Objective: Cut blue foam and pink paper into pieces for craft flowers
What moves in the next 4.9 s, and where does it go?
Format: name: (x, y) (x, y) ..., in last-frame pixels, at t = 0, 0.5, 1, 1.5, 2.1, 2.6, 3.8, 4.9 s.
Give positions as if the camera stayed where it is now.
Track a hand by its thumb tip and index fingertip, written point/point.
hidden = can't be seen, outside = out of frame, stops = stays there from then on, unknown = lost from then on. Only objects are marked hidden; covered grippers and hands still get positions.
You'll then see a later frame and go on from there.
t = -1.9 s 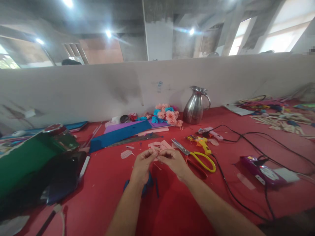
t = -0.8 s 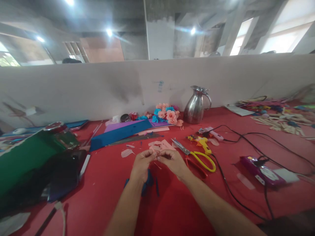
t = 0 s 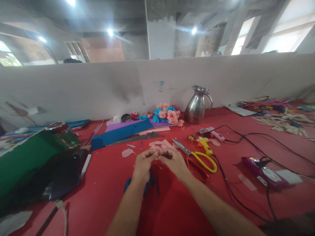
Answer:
left hand: (161, 153)/(159, 154) (158, 151)/(157, 151) (160, 153)/(159, 152) (159, 151)/(159, 152) (154, 149)/(155, 149) (159, 152)/(158, 153) (159, 151)/(160, 151) (166, 156)/(166, 157)
right hand: (158, 157)/(159, 156) (158, 157)/(156, 158) (159, 157)/(157, 159) (158, 157)/(157, 158) (159, 159)/(157, 158) (159, 157)/(157, 158) (159, 156)/(158, 158) (168, 144)/(165, 150)

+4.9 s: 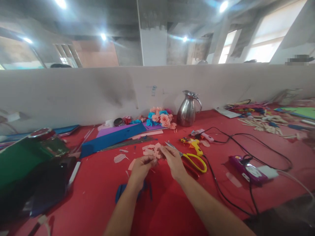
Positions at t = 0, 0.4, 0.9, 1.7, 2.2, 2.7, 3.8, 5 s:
thin pink paper-wrapped stem: (155, 158) (147, 149) (151, 159) (116, 149) (137, 151) (146, 157) (151, 156) (143, 156)
left hand: (159, 160)/(158, 161) (150, 154)/(149, 156) (151, 159)/(150, 163) (122, 151)/(120, 152) (142, 154)/(140, 156) (152, 157)/(151, 159) (155, 157)/(151, 162) (149, 157)/(146, 159)
right hand: (160, 148)/(157, 154) (164, 146)/(161, 149) (153, 156)/(147, 158) (154, 164)/(152, 164) (157, 158)/(155, 161) (151, 157)/(152, 155) (155, 154)/(155, 155) (152, 160)/(152, 153)

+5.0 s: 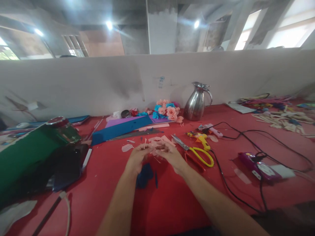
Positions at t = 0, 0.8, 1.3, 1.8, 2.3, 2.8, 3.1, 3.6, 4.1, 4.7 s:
thin pink paper-wrapped stem: (149, 147) (148, 146) (151, 145) (154, 148) (155, 147) stops
left hand: (155, 148)/(152, 150) (156, 148)/(153, 152) (155, 144)/(155, 146) (158, 148)/(158, 149) (157, 149)/(158, 150) (156, 147)/(158, 149) (156, 147)/(157, 147) (155, 146)/(157, 145) (155, 147)/(158, 146) (154, 147)/(158, 149)
right hand: (158, 151)/(158, 145) (160, 149)/(160, 148) (165, 143)/(164, 144) (164, 145)/(162, 145) (165, 145)/(163, 140) (163, 147)/(164, 140) (164, 145)/(165, 138) (162, 147)/(160, 143) (163, 143)/(162, 146) (164, 143)/(162, 144)

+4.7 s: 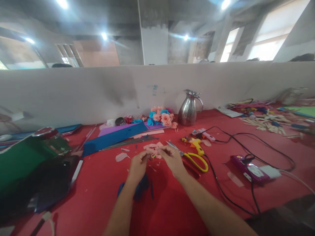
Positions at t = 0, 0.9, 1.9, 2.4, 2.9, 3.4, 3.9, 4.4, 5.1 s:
scissors with yellow and red handles: (188, 157) (184, 158) (178, 169) (178, 169) (182, 165) (183, 156) (187, 158) stops
left hand: (149, 155)/(153, 157) (147, 153)/(150, 155) (151, 156)/(151, 161) (152, 157)/(151, 161) (151, 156)/(152, 158) (148, 153)/(149, 154) (152, 155)/(152, 158) (155, 156)/(155, 157) (149, 152)/(146, 155)
right hand: (159, 151)/(157, 152) (189, 167)/(186, 157) (178, 178)/(175, 169) (178, 178)/(176, 169) (180, 170)/(180, 163) (185, 160)/(185, 156) (151, 153)/(152, 154) (153, 156)/(153, 157) (166, 152)/(165, 152)

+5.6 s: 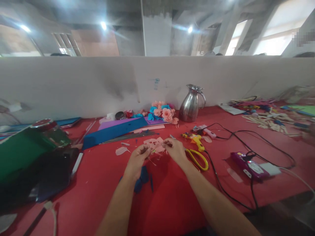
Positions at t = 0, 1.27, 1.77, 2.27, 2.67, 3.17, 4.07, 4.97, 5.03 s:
yellow hot glue gun: (196, 140) (196, 140) (196, 146) (197, 155) (183, 169) (179, 170) (179, 170) (180, 172) (180, 173)
thin pink paper-wrapped stem: (149, 149) (153, 151) (155, 157) (154, 162) stops
pink paper petal: (160, 147) (157, 153) (159, 162) (160, 169) stops
left hand: (153, 149)/(151, 151) (156, 151)/(153, 154) (160, 159)/(156, 161) (160, 165)/(159, 167) (159, 165)/(160, 167) (159, 166)/(161, 170) stops
right hand: (163, 144)/(162, 145) (156, 156)/(154, 159) unknown

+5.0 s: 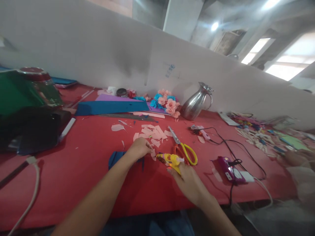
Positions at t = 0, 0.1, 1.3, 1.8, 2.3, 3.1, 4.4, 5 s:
yellow hot glue gun: (172, 161) (172, 161) (196, 137) stops
thin pink paper-wrapped stem: (150, 148) (150, 148) (145, 133) (151, 132) (156, 136) stops
pink paper petal: (153, 154) (153, 154) (153, 133) (160, 130) stops
left hand: (153, 152)/(154, 155) (152, 152)/(154, 155) (153, 136)/(150, 134) (154, 132)/(153, 132) (159, 138)/(154, 135) (158, 138)/(155, 135) stops
right hand: (170, 168)/(169, 168) (170, 169)/(169, 169) (152, 136)/(149, 138) (166, 128)/(163, 130) (165, 129)/(160, 130) (164, 130)/(161, 133) (164, 129)/(160, 131) (162, 131)/(160, 132)

